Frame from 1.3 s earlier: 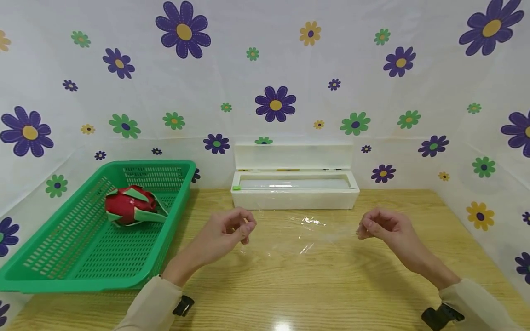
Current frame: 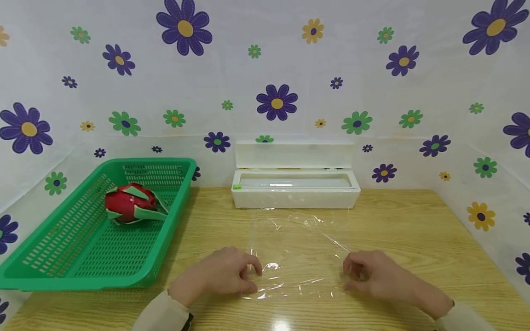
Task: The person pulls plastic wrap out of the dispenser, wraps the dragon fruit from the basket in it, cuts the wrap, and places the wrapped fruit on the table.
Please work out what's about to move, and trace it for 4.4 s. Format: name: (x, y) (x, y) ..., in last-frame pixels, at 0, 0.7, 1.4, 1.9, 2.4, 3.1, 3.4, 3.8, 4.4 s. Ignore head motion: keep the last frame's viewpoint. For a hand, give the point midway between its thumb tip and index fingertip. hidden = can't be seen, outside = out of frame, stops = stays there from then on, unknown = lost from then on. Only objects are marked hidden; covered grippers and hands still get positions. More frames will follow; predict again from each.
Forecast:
left hand: (251, 276) (248, 279) (247, 283) (249, 279) (235, 271) (224, 233) (223, 227) (210, 220) (190, 200)
right hand: (332, 273) (344, 286) (352, 302) (335, 260) (335, 265) stops

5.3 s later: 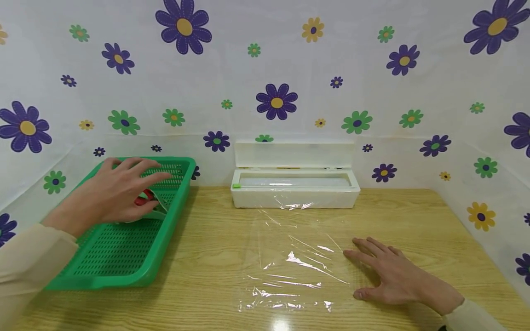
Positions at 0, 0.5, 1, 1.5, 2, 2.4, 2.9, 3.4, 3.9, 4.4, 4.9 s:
left hand: (162, 188) (156, 191) (153, 196) (149, 203) (146, 204) (143, 205) (141, 201) (137, 204) (140, 203) (141, 199) (141, 203)

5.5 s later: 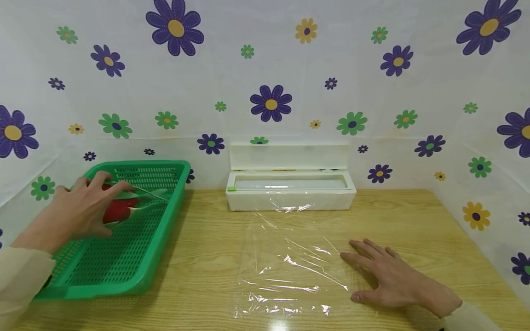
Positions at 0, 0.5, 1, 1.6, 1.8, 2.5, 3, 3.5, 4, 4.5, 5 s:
red dragon fruit with green leaves: (116, 206) (114, 201) (116, 197) (112, 193) (112, 192) (124, 188) (135, 187) (147, 188) (157, 190) (170, 193) (181, 194)
left hand: (125, 206) (122, 202) (123, 201) (118, 195) (117, 194) (130, 189) (139, 189) (150, 190) (160, 192) (170, 195) (181, 198)

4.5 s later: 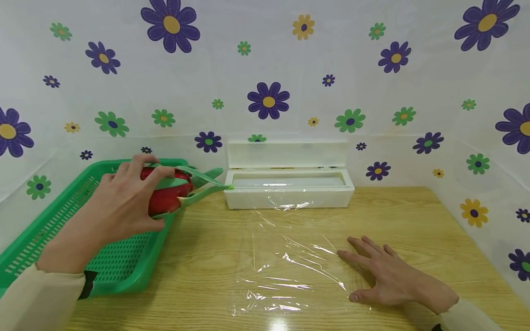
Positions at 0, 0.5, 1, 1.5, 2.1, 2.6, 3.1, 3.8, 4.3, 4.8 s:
red dragon fruit with green leaves: (166, 191) (178, 192) (185, 193) (194, 193) (203, 196) (214, 196) (235, 201) (258, 206) (275, 211) (284, 217)
left hand: (167, 194) (178, 196) (185, 196) (194, 197) (203, 198) (212, 199) (233, 204) (254, 210) (273, 216) (280, 220)

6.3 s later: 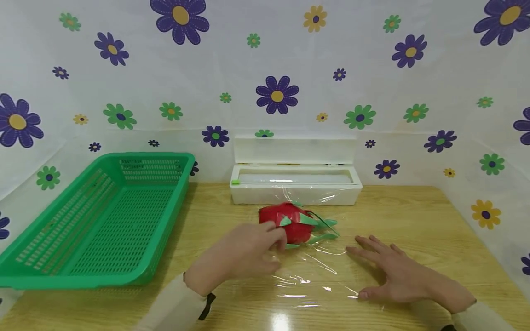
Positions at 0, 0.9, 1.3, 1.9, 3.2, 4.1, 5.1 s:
clear plastic wrap sheet: (299, 252) (300, 248) (300, 244) (301, 236) (300, 234) (302, 230) (304, 227)
left hand: (271, 253) (242, 260) (241, 245) (235, 233) (235, 245) (249, 201) (263, 202)
right hand: (338, 262) (347, 262) (337, 274) (347, 257) (357, 257) (356, 241) (354, 244)

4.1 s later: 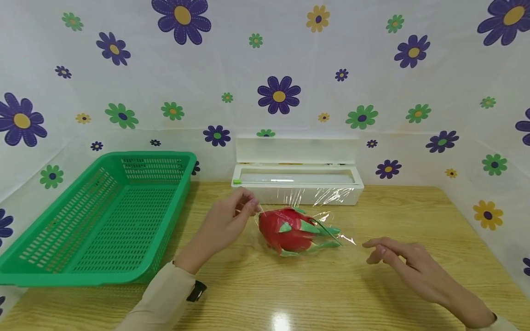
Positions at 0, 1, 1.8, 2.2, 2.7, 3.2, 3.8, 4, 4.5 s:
left hand: (250, 201) (264, 202) (292, 215) (296, 225) (298, 223) (287, 211) (284, 207) (287, 204) (291, 209)
right hand: (357, 242) (355, 244) (353, 233) (344, 217) (339, 208) (328, 203) (320, 197) (317, 200) (318, 193)

